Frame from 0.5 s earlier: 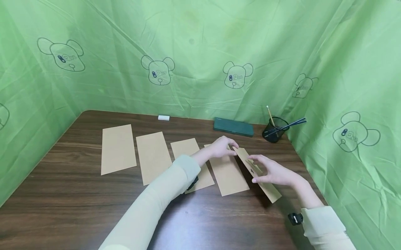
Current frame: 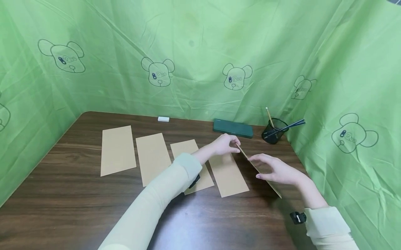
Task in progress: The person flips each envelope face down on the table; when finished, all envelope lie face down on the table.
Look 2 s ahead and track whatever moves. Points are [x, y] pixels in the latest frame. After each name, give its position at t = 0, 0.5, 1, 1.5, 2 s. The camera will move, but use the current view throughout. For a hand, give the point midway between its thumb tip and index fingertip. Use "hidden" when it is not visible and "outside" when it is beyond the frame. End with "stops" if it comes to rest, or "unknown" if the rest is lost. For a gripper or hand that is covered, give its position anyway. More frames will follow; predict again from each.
brown paper envelope: [259, 172] [265, 168] [267, 168] [266, 170] [264, 175]
left hand: [240, 149] [243, 143] [242, 151] [238, 168] [239, 169]
right hand: [253, 169] [263, 161] [268, 157] [270, 162] [267, 170]

